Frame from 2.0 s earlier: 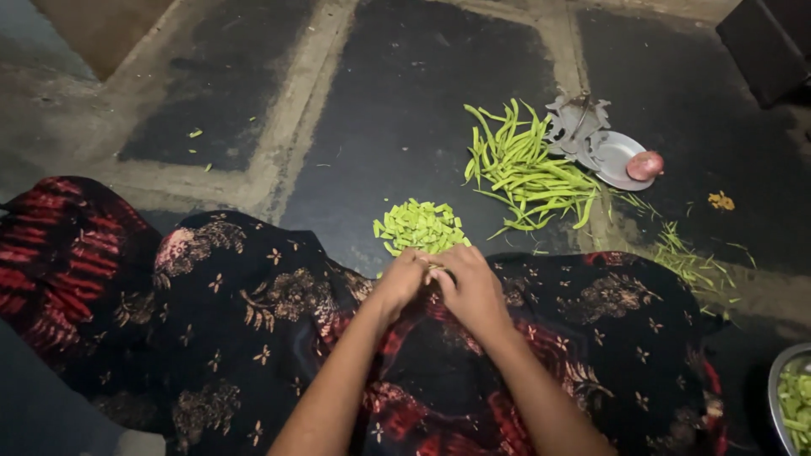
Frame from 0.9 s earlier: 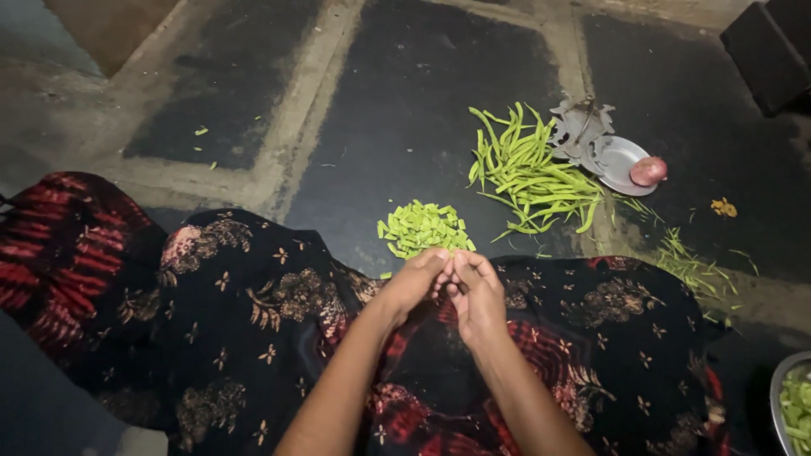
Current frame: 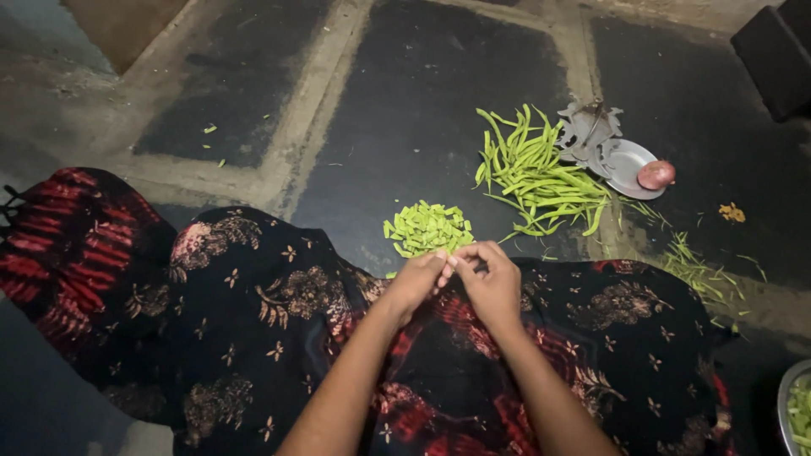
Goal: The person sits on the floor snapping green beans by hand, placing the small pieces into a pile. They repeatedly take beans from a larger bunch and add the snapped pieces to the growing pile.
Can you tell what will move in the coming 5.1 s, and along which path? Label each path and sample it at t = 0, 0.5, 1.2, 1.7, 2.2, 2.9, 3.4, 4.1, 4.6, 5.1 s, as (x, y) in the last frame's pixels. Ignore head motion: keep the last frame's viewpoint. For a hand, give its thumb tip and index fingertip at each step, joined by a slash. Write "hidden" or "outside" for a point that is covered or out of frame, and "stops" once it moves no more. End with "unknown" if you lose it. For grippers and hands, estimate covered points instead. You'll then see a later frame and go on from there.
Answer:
left hand: (443, 253)/(452, 272) (439, 254)/(444, 277) (453, 259)/(461, 276) (432, 250)/(437, 267) (454, 254)/(453, 279) (456, 266)/(455, 283) (452, 254)/(455, 271) (459, 270)/(461, 281) (445, 252)/(450, 267) (449, 258)/(453, 274)
right hand: (454, 258)/(458, 254) (450, 264)/(457, 264) (464, 260)/(466, 259) (453, 267)/(451, 267) (579, 236)/(592, 216) (461, 276)/(459, 265) (465, 262)/(462, 259) (484, 256)/(480, 251) (463, 260)/(460, 249) (456, 266)/(461, 261)

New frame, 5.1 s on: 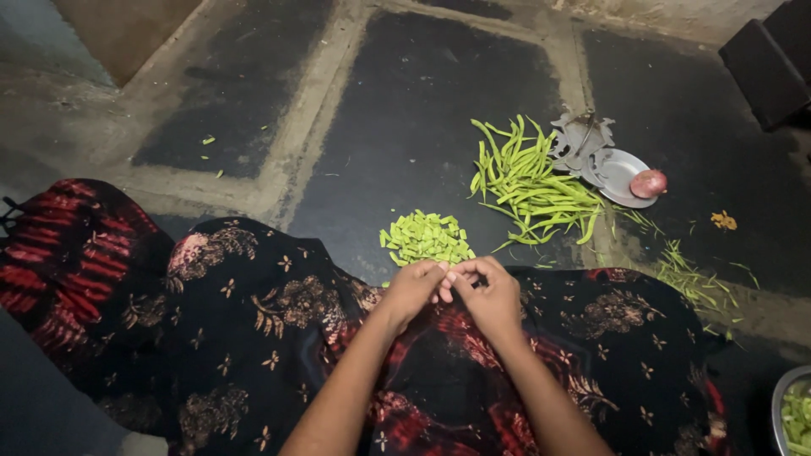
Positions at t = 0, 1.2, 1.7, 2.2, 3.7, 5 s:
green bean: (449, 271) (419, 246) hidden hidden hidden hidden
green bean: (504, 247) (504, 247) (514, 231) (447, 247) (429, 289) (439, 287)
left hand: (445, 266)/(450, 283) (432, 250)/(423, 243) (430, 242)/(431, 242) (436, 238)/(447, 264) (443, 280)/(445, 279) (439, 282)/(442, 290)
right hand: (451, 274)/(456, 270) (572, 249)/(575, 239) (522, 242)/(523, 233) (456, 262)/(454, 252) (457, 284)/(460, 283) (449, 291)/(448, 286)

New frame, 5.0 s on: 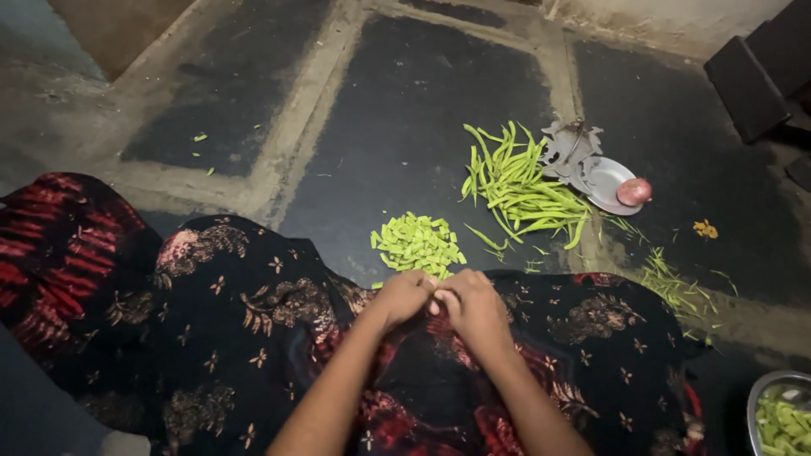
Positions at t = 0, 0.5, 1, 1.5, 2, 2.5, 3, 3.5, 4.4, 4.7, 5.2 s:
green bean: (432, 288) (439, 274) (443, 269) (435, 271) (444, 281) (444, 271) (443, 273) (440, 278) (446, 275) (447, 276) (438, 280)
left hand: (431, 283)/(433, 291) (435, 267)/(434, 288) (434, 262)/(439, 281) (431, 265)/(439, 284) (433, 278)/(433, 297) (441, 267)/(440, 286) (435, 267)/(442, 284) (435, 265)/(441, 292) (440, 266)/(444, 287) (441, 270)/(447, 293) (436, 264)/(442, 293)
right hand: (441, 292)/(440, 287) (449, 276)/(449, 278) (450, 262)/(450, 258) (442, 270)/(441, 258) (446, 284)/(449, 277) (453, 276)/(450, 270) (454, 265)/(457, 250) (439, 283)/(441, 270) (456, 274)/(447, 279) (455, 260)/(452, 257) (438, 287)/(437, 274)

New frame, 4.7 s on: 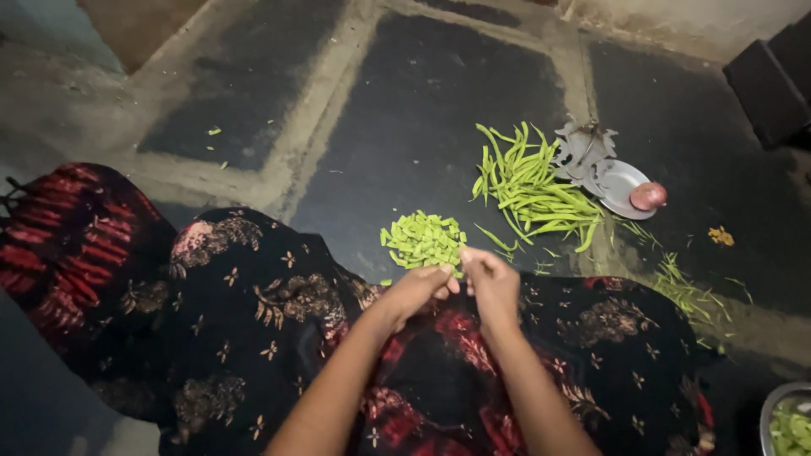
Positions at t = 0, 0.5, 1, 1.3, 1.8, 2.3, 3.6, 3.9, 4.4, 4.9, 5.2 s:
left hand: (449, 266)/(454, 289) (444, 260)/(450, 290) (449, 280)/(447, 291) (449, 267)/(445, 286) (447, 260)/(451, 282) (441, 274)/(456, 288) (438, 256)/(444, 273) (441, 250)/(445, 271) (423, 236)/(424, 233) (418, 250)/(411, 239) (419, 243)/(421, 237)
right hand: (464, 257)/(460, 253) (446, 283)/(445, 270) (455, 286)/(453, 279) (457, 276)/(454, 269) (467, 261)/(458, 256) (448, 282)/(447, 266) (447, 260)/(446, 258) (451, 256)/(450, 252) (466, 253)/(464, 247) (510, 234)/(513, 222) (503, 245)/(506, 234)

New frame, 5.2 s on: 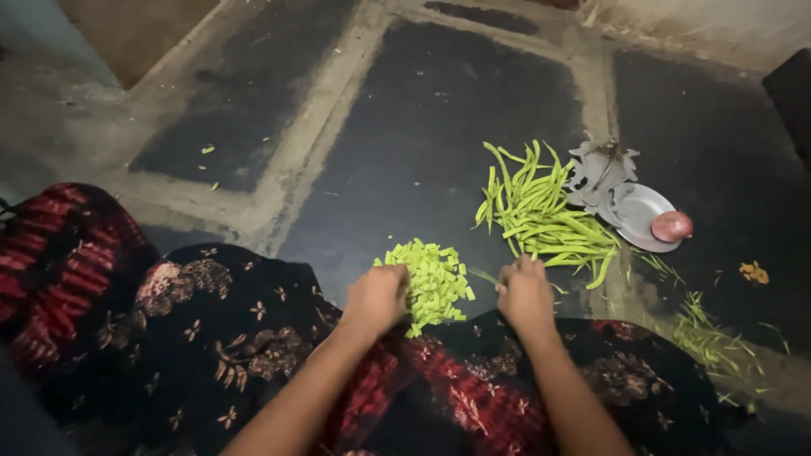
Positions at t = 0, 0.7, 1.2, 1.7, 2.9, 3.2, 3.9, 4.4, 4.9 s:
green bean: (487, 276) (536, 274) (483, 268) (409, 321) (425, 337) (429, 337) (431, 297) (393, 284) (392, 293)
left hand: (401, 291)/(403, 284) (569, 266)/(537, 273) (361, 267)/(374, 252) (410, 301)/(420, 312) (420, 344)/(412, 335) (418, 348)/(416, 341) (432, 294)/(437, 288) (395, 264)/(400, 266) (396, 274)/(401, 278)
right hand: (497, 290)/(502, 278) (515, 281)/(524, 266) (497, 285)/(499, 266) (422, 327)/(424, 303) (445, 329)/(440, 331) (447, 334)/(442, 336) (454, 291)/(447, 295) (540, 305)/(548, 284) (530, 294)/(547, 297)

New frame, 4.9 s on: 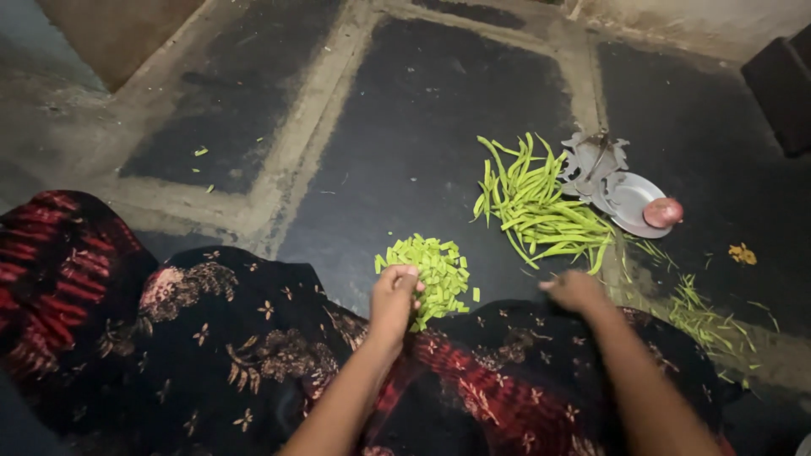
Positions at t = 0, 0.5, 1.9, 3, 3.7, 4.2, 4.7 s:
green bean: (412, 289) (415, 295) (460, 320) (449, 319) stops
left hand: (414, 270)/(418, 274) (416, 282)/(418, 281) (451, 312)/(457, 335) (441, 309)/(444, 327) (454, 314)/(454, 336) (449, 308)/(457, 325) (442, 302)/(456, 327)
right hand: (540, 286)/(556, 288) (556, 264)/(561, 274) (470, 329)/(467, 320) (450, 333)/(454, 314) (463, 329)/(461, 321) (465, 312)/(460, 311) (468, 321)/(460, 301)

